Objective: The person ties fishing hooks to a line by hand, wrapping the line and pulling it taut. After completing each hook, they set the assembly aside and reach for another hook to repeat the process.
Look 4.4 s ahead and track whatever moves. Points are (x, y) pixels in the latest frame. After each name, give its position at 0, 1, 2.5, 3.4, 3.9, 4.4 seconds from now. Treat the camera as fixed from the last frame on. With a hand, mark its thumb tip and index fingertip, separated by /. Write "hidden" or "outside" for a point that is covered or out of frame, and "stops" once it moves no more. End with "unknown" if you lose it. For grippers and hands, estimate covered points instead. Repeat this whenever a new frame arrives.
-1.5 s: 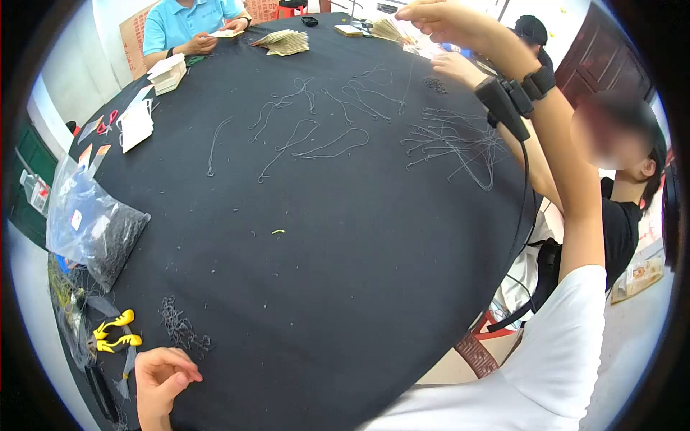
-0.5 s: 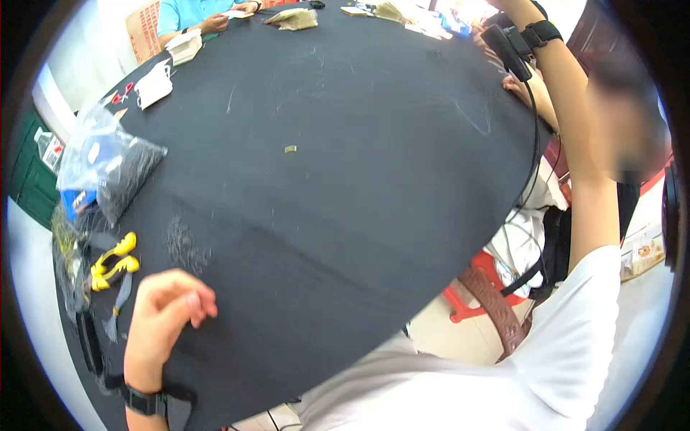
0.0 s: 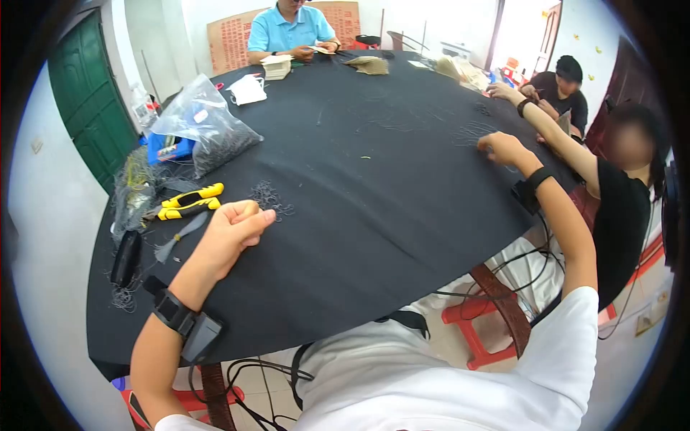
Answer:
thin gray fishing line: hidden (299, 230) (300, 234) (291, 218) (281, 214) (291, 208)
left hand: (272, 213)/(239, 226) (245, 184)/(275, 192) (295, 234)/(294, 247) (279, 219)/(286, 216) (257, 198)/(258, 189) (263, 204)/(265, 194)
right hand: (491, 154)/(483, 148) (270, 202)/(269, 201) (299, 232)/(298, 233) (308, 219)/(299, 212) (306, 207)/(308, 202) (307, 198)/(307, 195)

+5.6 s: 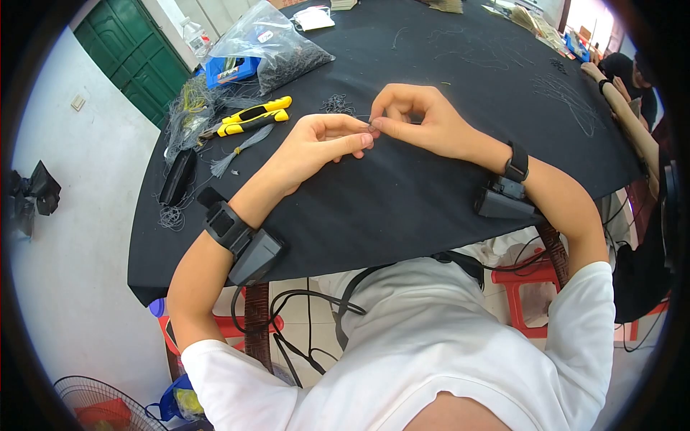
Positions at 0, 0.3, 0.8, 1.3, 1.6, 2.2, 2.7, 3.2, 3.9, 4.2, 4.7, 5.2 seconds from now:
left hand: (370, 141)/(374, 134) (369, 143)/(373, 137) (370, 144)/(368, 145) (360, 130)/(359, 133) (363, 134)/(362, 134) (362, 132)/(365, 130) (345, 116)/(361, 113) (349, 116)/(365, 111) (370, 138)/(365, 147) (369, 137)/(367, 143) (361, 125)/(363, 130) (364, 128)/(365, 134)
right hand: (381, 125)/(380, 123) (380, 131)/(380, 129) (381, 138)/(383, 135) (386, 120)/(389, 119) (392, 88)/(388, 89) (374, 139)/(375, 141) (379, 126)/(381, 132) (380, 144)/(379, 145) (383, 146)/(383, 145) (380, 143)/(383, 143) (379, 133)/(384, 133) (376, 134)/(377, 127)

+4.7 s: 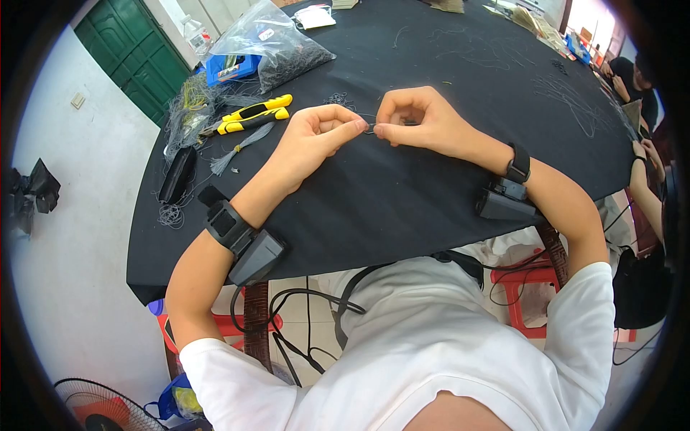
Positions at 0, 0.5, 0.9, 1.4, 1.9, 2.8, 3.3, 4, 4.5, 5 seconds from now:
thin gray fishing line: (369, 116) (367, 116) (367, 114) (366, 119) (367, 122) (386, 122) (388, 130) (402, 127) (406, 129) (396, 153)
small dark fishing hook: (370, 129) (370, 129) (374, 130) (367, 128) (368, 128) (385, 121) (389, 137) (395, 187) (377, 130) (372, 127)
left hand: (363, 124)/(365, 129) (366, 126)/(366, 133) (369, 129)/(368, 132) (363, 124)/(363, 126) (361, 128)/(361, 127) (368, 117)/(376, 115) (372, 135)/(380, 132) (387, 182)/(389, 180) (368, 135)/(368, 132) (361, 129)/(360, 122)
right hand: (381, 132)/(386, 132) (378, 133)/(378, 126) (381, 134)/(383, 129) (377, 128)/(375, 125) (380, 125)/(374, 121) (367, 146)/(354, 136) (388, 104)/(375, 108) (430, 64)/(424, 57) (414, 79)/(400, 72) (383, 123)/(377, 125)

